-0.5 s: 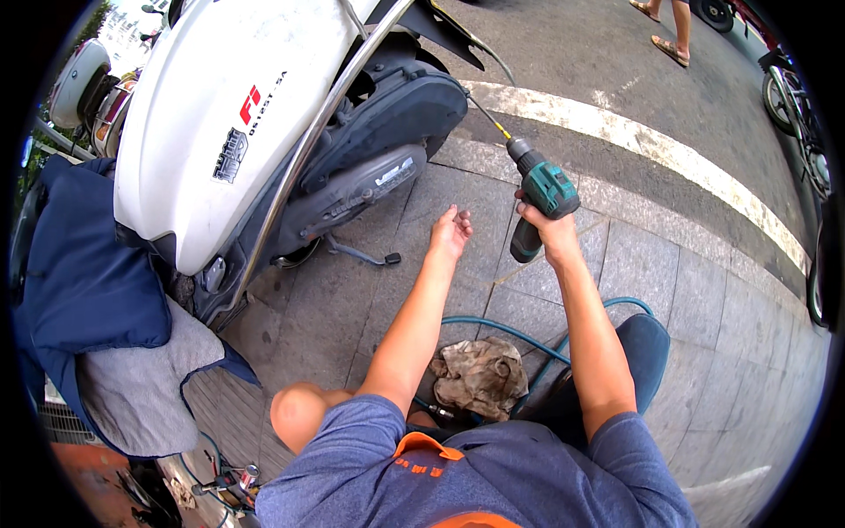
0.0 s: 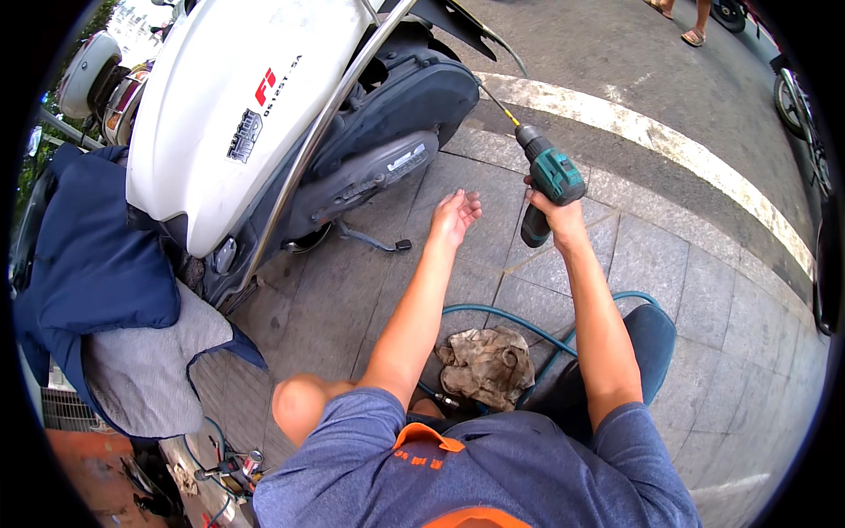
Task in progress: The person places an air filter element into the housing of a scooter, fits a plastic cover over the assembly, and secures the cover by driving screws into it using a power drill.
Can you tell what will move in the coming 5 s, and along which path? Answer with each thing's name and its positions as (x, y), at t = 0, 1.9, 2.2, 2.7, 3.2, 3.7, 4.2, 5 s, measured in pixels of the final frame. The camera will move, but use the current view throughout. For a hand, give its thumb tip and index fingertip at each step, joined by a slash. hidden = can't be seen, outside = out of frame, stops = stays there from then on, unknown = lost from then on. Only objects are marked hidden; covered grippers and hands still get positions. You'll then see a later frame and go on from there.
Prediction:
teal cordless power drill: (552, 176) (460, 220) (457, 224) (411, 246) (410, 239) (413, 233) (460, 244) (406, 307)
left hand: (459, 191)/(465, 192) (383, 138)/(394, 128) (382, 140)/(393, 131) (379, 150)/(389, 131) (376, 161)/(391, 155) (382, 161)/(396, 157) (427, 181)/(447, 181) (427, 263)/(414, 257)
right hand: (529, 196)/(533, 175) (445, 247)/(452, 227) (441, 253)/(449, 227) (442, 260)/(435, 219) (430, 255)/(433, 216) (431, 252)/(431, 209) (467, 261)/(474, 217) (505, 284)/(497, 253)

